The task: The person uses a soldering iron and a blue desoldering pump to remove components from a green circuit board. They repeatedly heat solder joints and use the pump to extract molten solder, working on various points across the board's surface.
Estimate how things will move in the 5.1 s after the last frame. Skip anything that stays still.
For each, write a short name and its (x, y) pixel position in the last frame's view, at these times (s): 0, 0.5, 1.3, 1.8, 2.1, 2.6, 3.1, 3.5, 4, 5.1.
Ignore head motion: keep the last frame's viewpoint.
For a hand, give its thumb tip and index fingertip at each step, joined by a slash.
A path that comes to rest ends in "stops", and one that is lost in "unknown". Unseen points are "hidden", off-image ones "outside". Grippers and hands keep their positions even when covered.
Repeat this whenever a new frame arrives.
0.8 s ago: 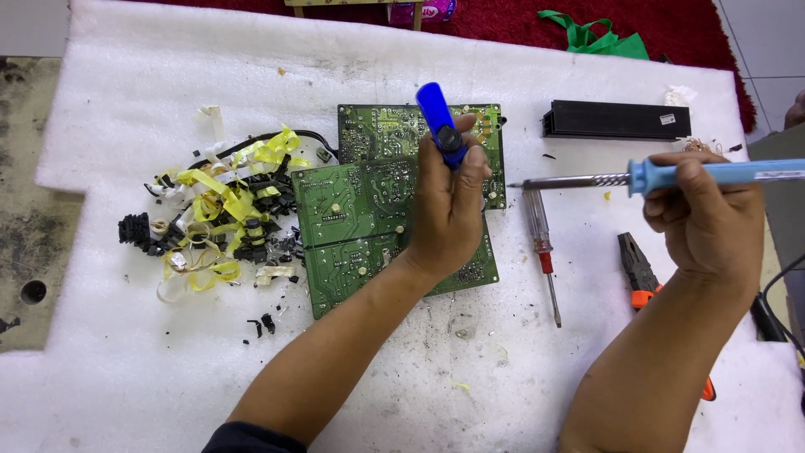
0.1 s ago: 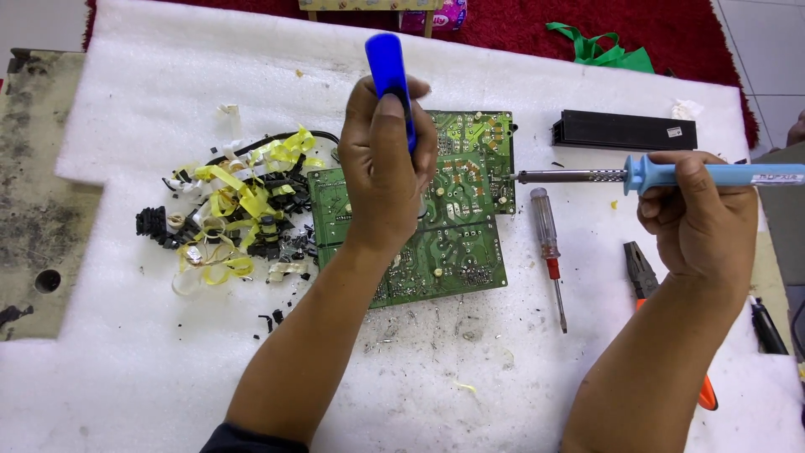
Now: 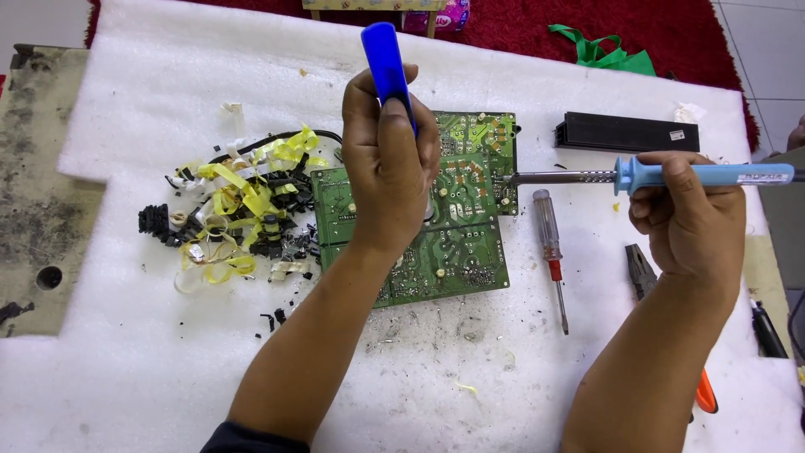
blue and silver desoldering pump: (398, 107) (384, 112) (394, 105) (380, 114) (403, 138) (398, 138) (333, 105) (276, 164) (255, 149) (277, 156)
light blue soldering iron: (644, 175) (613, 171) (626, 160) (592, 164) (594, 164) (587, 164) (548, 165) (523, 191) (516, 219) (493, 235)
left hand: (405, 105)/(417, 83) (401, 101)/(401, 75) (416, 105)/(402, 70) (368, 83)/(366, 57) (383, 98)/(387, 101) (373, 96)/(383, 99) (353, 99)/(323, 47) (292, 161)/(275, 124) (270, 142)/(255, 103) (296, 153)/(278, 110)
right hand: (671, 155)/(644, 161) (638, 144)/(618, 163) (659, 136)/(631, 153) (615, 140)/(595, 155) (620, 138)/(598, 152) (611, 139)/(592, 153) (572, 143)/(554, 155) (548, 171)/(529, 182) (548, 207)/(525, 210) (518, 226)/(504, 226)

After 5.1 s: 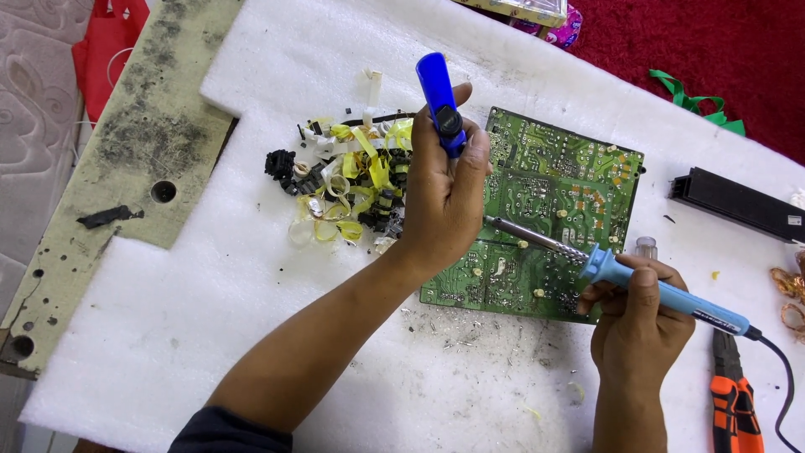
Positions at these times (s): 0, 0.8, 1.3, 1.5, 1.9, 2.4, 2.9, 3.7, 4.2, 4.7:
blue and silver desoldering pump: (452, 138) (455, 141) (456, 143) (455, 143) (455, 143) (454, 142) (455, 142) (458, 144) (476, 151) (430, 135)
light blue soldering iron: (610, 269) (604, 269) (603, 269) (603, 270) (598, 277) (597, 276) (598, 273) (597, 272) (652, 276) (604, 273)
left hand: (477, 141)/(466, 93) (481, 141)/(471, 92) (481, 143)/(471, 93) (481, 143)/(472, 92) (479, 142)/(472, 94) (479, 141)/(469, 92) (480, 141)/(471, 91) (482, 143)/(473, 95) (506, 157)/(506, 132) (428, 110)/(462, 138)
right hand: (645, 268)/(623, 264) (635, 269)/(615, 263) (632, 269)/(612, 262) (627, 269)/(613, 264) (613, 274)/(605, 264) (616, 271)/(604, 265) (620, 263)/(604, 257) (611, 265)/(602, 257) (682, 272)/(658, 269) (633, 272)/(614, 266)

